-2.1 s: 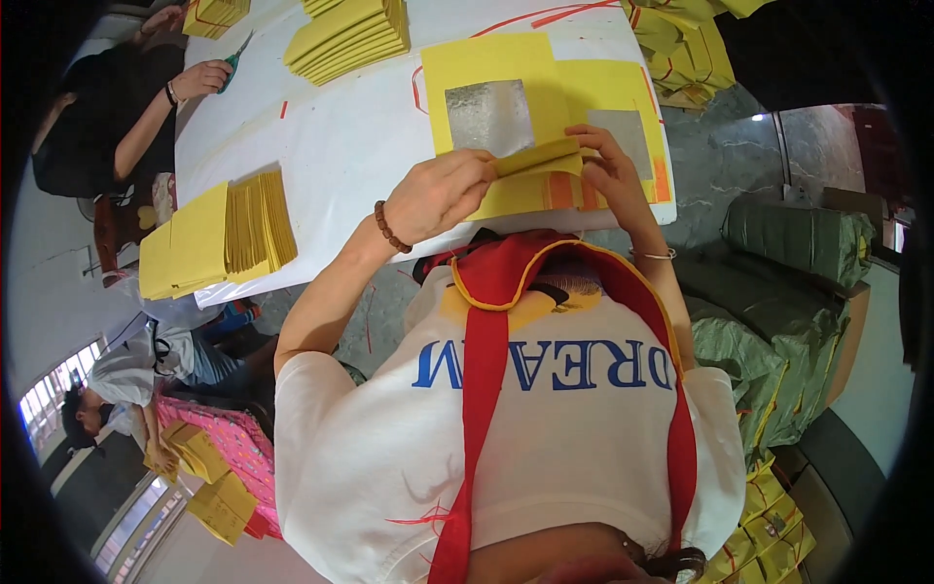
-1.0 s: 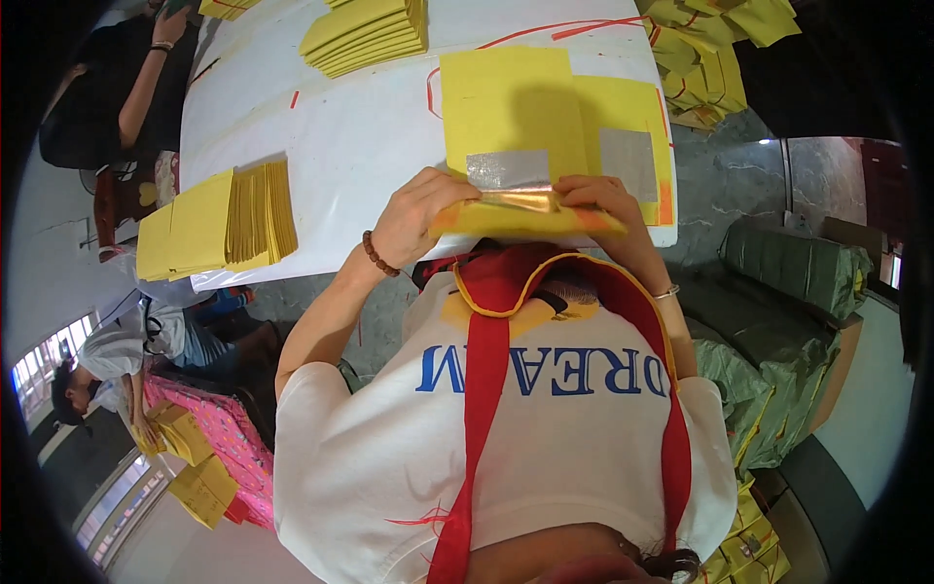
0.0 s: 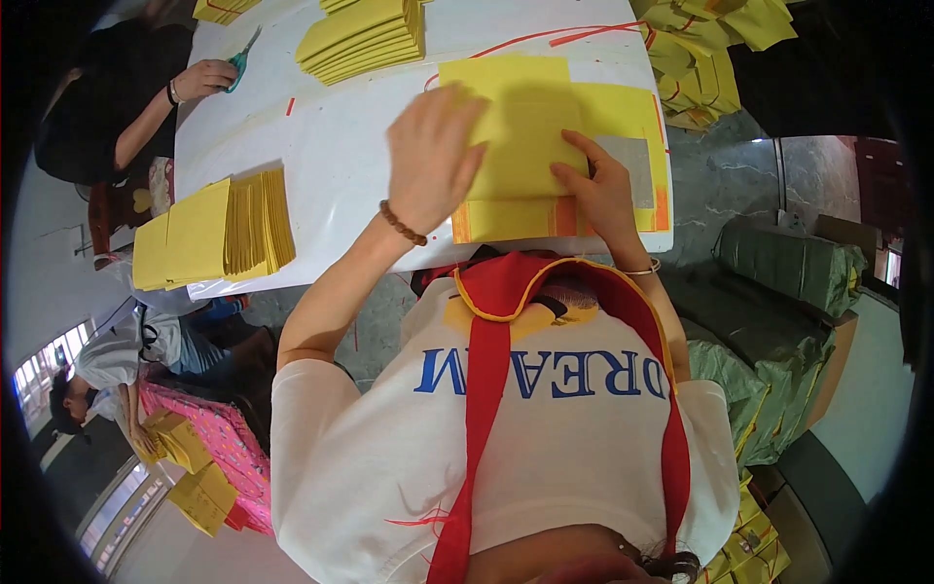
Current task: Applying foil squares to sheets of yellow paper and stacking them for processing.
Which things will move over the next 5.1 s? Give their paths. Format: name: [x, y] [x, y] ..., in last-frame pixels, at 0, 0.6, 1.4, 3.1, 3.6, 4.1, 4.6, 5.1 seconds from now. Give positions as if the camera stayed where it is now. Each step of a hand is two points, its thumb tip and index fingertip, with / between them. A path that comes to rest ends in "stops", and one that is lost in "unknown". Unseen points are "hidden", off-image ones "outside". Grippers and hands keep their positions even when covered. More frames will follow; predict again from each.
bunch of yellow foil-patched sheets: [518, 149] [520, 157] [363, 6] [360, 15] [364, 16] stops
stack of folded yellow paper: [360, 41] [360, 41] [360, 41] [360, 41] [360, 41] [360, 41] [360, 41] [376, 30]
left hand: [477, 144]/[474, 94] [530, 199]/[536, 143] [336, 33]/[351, 4] [367, 46]/[369, 16] [360, 53]/[395, 21] [377, 65]/[391, 35] [366, 60]/[386, 31] [380, 72]/[397, 50]
right hand: [556, 170]/[563, 138] [527, 219]/[542, 166] [588, 179]/[581, 161] unknown

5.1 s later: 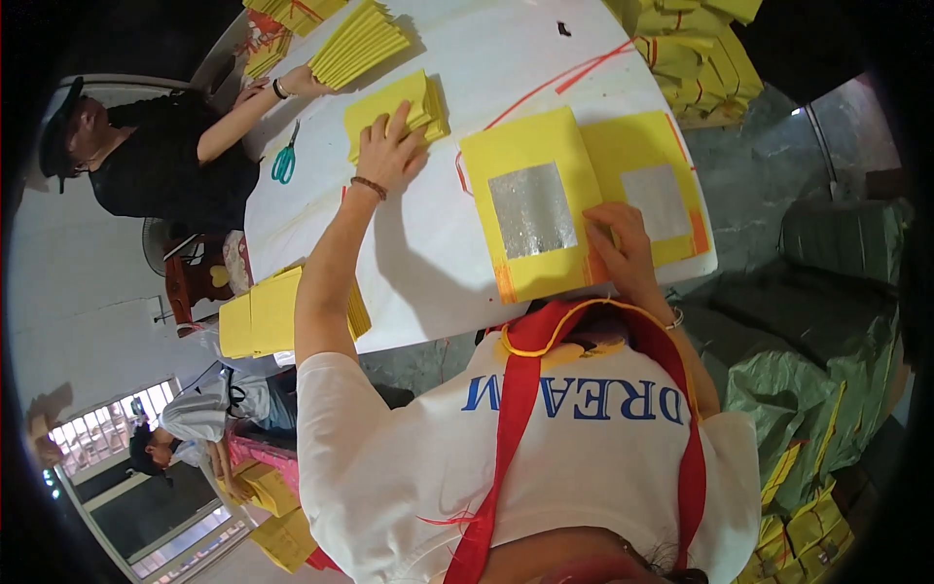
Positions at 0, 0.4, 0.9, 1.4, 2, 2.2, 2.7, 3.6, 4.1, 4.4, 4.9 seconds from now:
bunch of yellow foil-patched sheets: [387, 107] [381, 98] [370, 60] [365, 58] [360, 72] hidden hidden hidden hidden hidden hidden
stack of folded yellow paper: [397, 118] [390, 110] [372, 69] [367, 67] [365, 128] stops
left hand: [415, 151]/[424, 128] [417, 143]/[426, 118] [396, 97]/[414, 71] [399, 100]/[399, 61] [476, 222]/[472, 196] [474, 213]/[469, 189] [526, 272]/[521, 236] [527, 268]/[526, 259] [521, 259]/[522, 257] stops
right hand: [595, 230]/[591, 216] [597, 229]/[595, 217] [599, 233]/[598, 223] [603, 234]/[604, 211] [595, 208]/[594, 185] [588, 197]/[586, 176] [591, 230]/[580, 215] [598, 217]/[582, 223] [602, 209]/[581, 223] [606, 207]/[581, 221] [591, 252]/[580, 223]

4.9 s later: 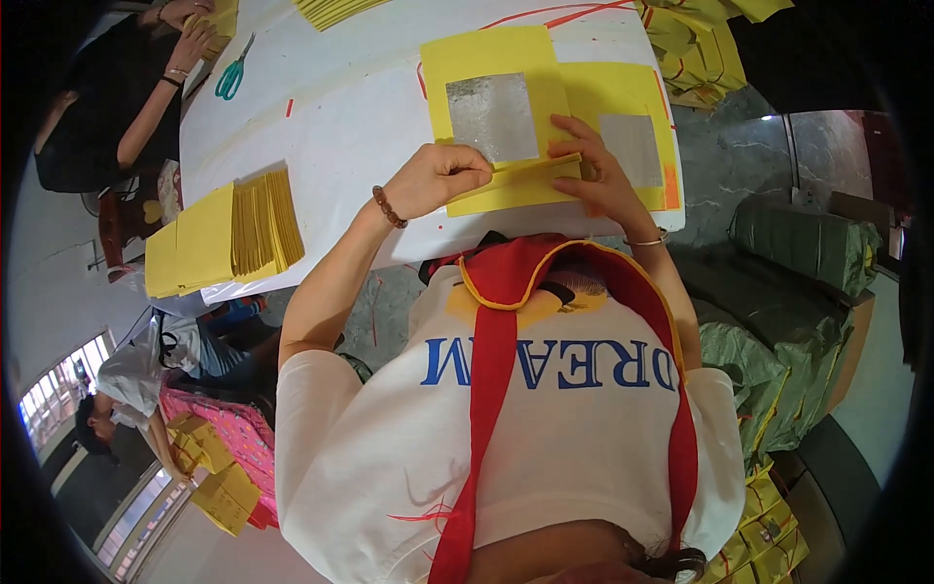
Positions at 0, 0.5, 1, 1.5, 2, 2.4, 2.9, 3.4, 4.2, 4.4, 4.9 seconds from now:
bunch of yellow foil-patched sheets: [493, 112] [493, 113] [494, 112] [495, 113] [493, 113] [493, 111] [492, 110] [493, 111] [497, 111] [495, 105] [503, 164]
left hand: [482, 179]/[484, 181] [484, 181]/[484, 184] [482, 179]/[486, 183] [486, 186]/[487, 182] [499, 194]/[513, 167] [500, 218]/[521, 175] [487, 185]/[500, 171] [495, 217]/[514, 183] [479, 195]/[481, 162] [461, 189]/[457, 129] [448, 206]/[471, 188]
right hand: [559, 187]/[551, 155] [556, 200]/[547, 152] [556, 200]/[548, 151] [558, 199]/[547, 152] [564, 156]/[554, 142] [552, 142]/[546, 132] [563, 148]/[553, 132] [559, 143]/[552, 130] [556, 156]/[553, 125] [559, 147]/[551, 120] [565, 206]/[553, 186]

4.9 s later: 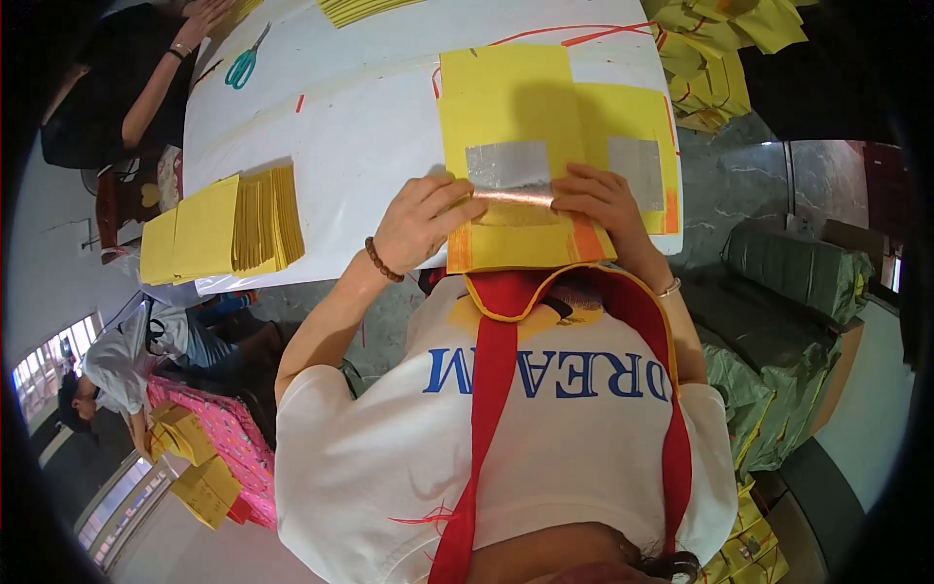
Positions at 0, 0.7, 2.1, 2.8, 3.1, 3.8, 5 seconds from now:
bunch of yellow foil-patched sheets: [514, 181] [506, 135] [516, 146] [453, 56] [371, 58] [374, 65] [375, 65]
left hand: [455, 217]/[480, 202] [461, 155]/[468, 150] [522, 181]/[524, 123] [411, 102]/[428, 54] [370, 78]/[387, 46] [405, 77]/[401, 52] [503, 191]/[500, 189]
right hand: [570, 225]/[560, 205] [557, 152]/[560, 125] [518, 204]/[535, 149] [609, 146]/[604, 114] [562, 176]/[555, 155] [566, 166]/[563, 144] unknown

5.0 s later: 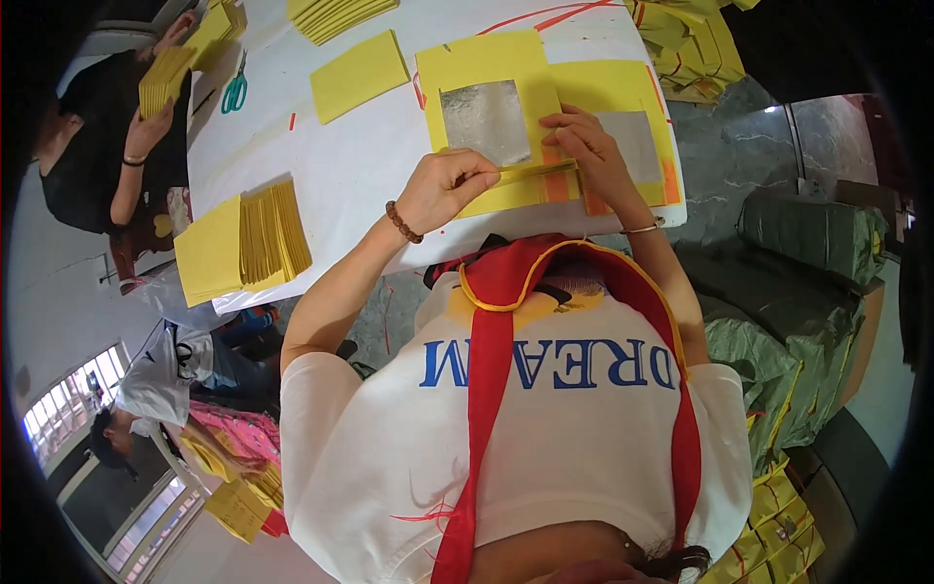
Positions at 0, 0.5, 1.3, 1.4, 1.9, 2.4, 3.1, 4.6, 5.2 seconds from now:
bunch of yellow foil-patched sheets: [487, 115] [487, 115] [487, 115] [486, 114] [492, 113] [497, 129] [490, 123] [353, 56] [359, 74]
left hand: [491, 179]/[489, 177] [490, 171]/[495, 156] [490, 182]/[497, 171] [484, 188]/[492, 167] [444, 168]/[461, 140] [454, 156]/[457, 150] [456, 136]/[452, 126] [353, 82]/[363, 44] [369, 111]/[378, 70]

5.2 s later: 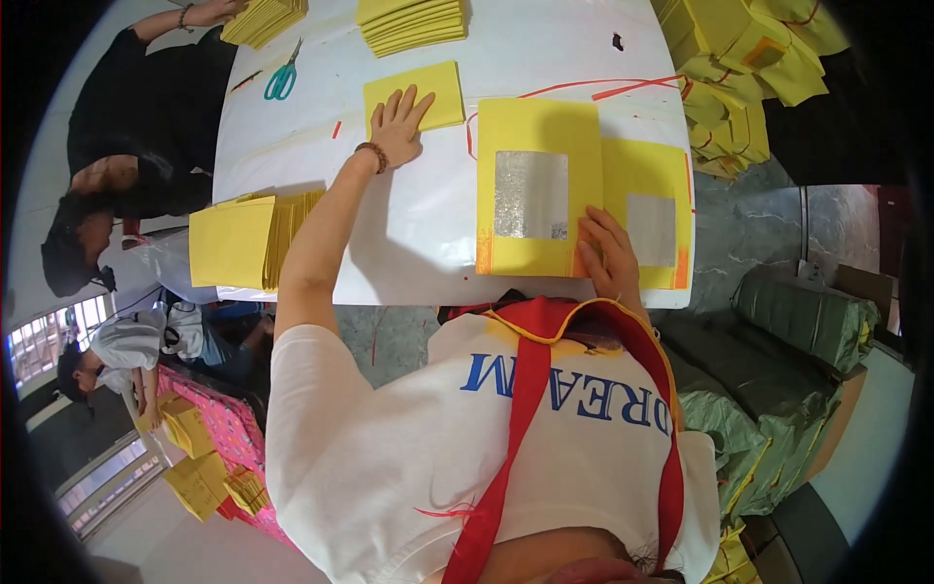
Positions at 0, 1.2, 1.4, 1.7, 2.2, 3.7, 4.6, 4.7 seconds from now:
left hand: [413, 135]/[431, 96] [534, 254]/[538, 239] [533, 241]/[532, 233] [528, 230]/[524, 228] [523, 230]/[520, 230] [524, 249]/[544, 239] [520, 242]/[535, 230] [520, 243]/[534, 222]
right hand: [584, 246]/[583, 224] [595, 228]/[583, 218] [603, 227]/[584, 221] [585, 250]/[581, 224] [587, 246]/[582, 219] [591, 235]/[587, 215] [586, 250]/[587, 216] [586, 244]/[585, 214]

